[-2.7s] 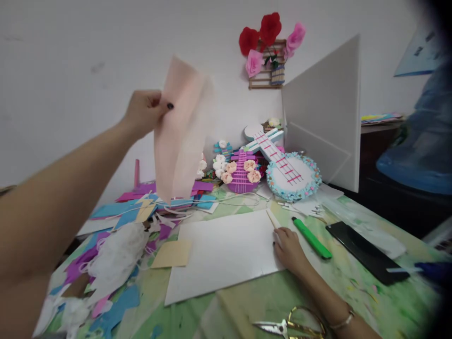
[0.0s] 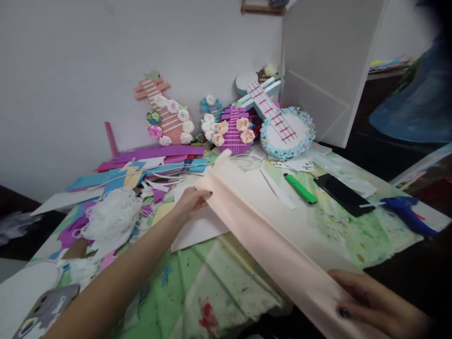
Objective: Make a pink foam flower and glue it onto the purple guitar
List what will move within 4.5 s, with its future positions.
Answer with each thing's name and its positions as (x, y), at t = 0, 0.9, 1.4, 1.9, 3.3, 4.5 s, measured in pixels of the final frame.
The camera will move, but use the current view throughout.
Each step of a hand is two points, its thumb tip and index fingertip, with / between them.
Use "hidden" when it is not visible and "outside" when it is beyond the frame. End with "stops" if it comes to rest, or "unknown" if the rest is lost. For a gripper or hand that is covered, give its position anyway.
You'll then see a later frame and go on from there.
pale pink translucent sheet: (272, 245) (253, 267) (252, 262) (248, 256) (239, 254) (235, 252)
gold-handled scissors: hidden (299, 246) (308, 251) hidden (229, 199) (224, 194)
left hand: (212, 193)/(210, 189) (194, 212)/(188, 200) (211, 190)/(205, 188) (210, 193)/(207, 189) (212, 173)/(211, 171) (211, 171)/(210, 169)
right hand: (341, 302)/(327, 278) (318, 255)/(315, 257) (323, 256)/(329, 262) unknown

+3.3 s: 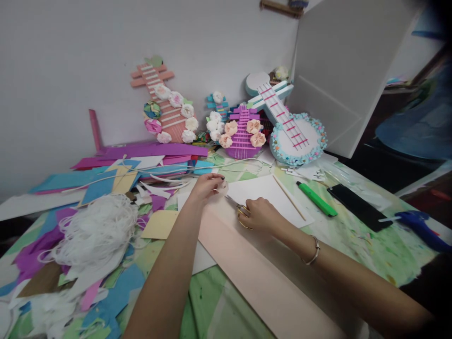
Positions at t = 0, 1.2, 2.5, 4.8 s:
pale pink translucent sheet: (260, 278) (258, 277) (258, 276) (281, 288)
gold-handled scissors: (239, 208) (232, 201) (232, 202) (374, 266)
right hand: (244, 213)/(250, 215) (237, 207)/(244, 208) (237, 206)/(242, 207) (338, 245)/(338, 245)

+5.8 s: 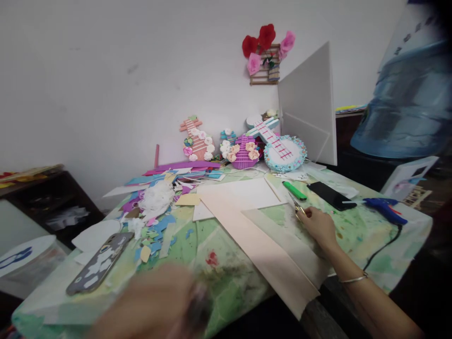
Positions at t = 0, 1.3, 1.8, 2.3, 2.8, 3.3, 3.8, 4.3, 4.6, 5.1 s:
pale pink translucent sheet: (258, 240) (248, 225) (239, 232) (231, 238) (227, 236) (212, 216) (232, 195) (231, 202) (236, 206) (239, 207)
right hand: (298, 211)/(304, 216) (305, 214)/(304, 212) (302, 214)/(302, 212) (277, 202)/(274, 201) (227, 194)/(231, 193) (253, 186)/(254, 189) (269, 187)/(271, 189) (270, 191)/(272, 192) (273, 190)/(276, 192) (271, 187)/(274, 187)

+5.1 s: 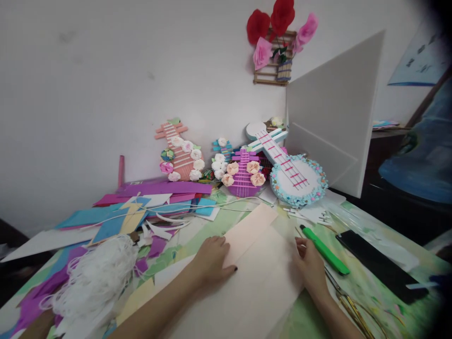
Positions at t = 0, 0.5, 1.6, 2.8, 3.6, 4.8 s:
pale pink translucent sheet: (244, 282) (233, 270) (235, 257) (227, 296) (223, 285) (224, 271)
green utility knife: (325, 250) (325, 250) (325, 250) (325, 250) (325, 250) (347, 242)
white rectangular foam board: hidden hidden hidden (235, 308) (228, 300) (223, 287)
long white cord: (189, 208) (195, 209) (178, 194) (172, 205) stops
left hand: (232, 260)/(227, 253) (195, 213)/(198, 209) (162, 199)/(165, 190) (214, 247)/(213, 252) (204, 215)/(209, 211) outside
right hand: (293, 250)/(294, 245) (291, 256)/(288, 245) (288, 248)/(291, 242) (307, 250)/(302, 244) (308, 256)/(303, 247) (352, 256)/(348, 253)

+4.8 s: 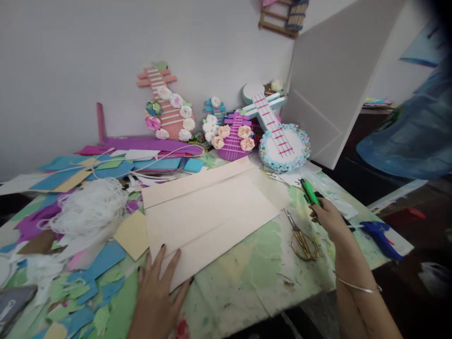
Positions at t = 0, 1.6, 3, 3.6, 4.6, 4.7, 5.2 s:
pale pink translucent sheet: (208, 215) (220, 211) (214, 220) (220, 215) (217, 219) stops
green utility knife: (311, 196) (287, 201) (282, 187) (286, 182) (280, 184) stops
white rectangular foam board: (206, 223) (217, 218) (215, 226) (221, 223) (214, 227) stops
left hand: (181, 275)/(179, 252) (169, 254)/(164, 247) (176, 268)/(168, 251) (188, 283)/(190, 262) (165, 196)/(164, 187) (167, 194)/(164, 187) (185, 190)/(181, 185)
right hand: (312, 206)/(310, 204) (277, 216)/(278, 215) (276, 197)/(276, 194) (280, 193)/(282, 188) (279, 195)/(279, 191) stops

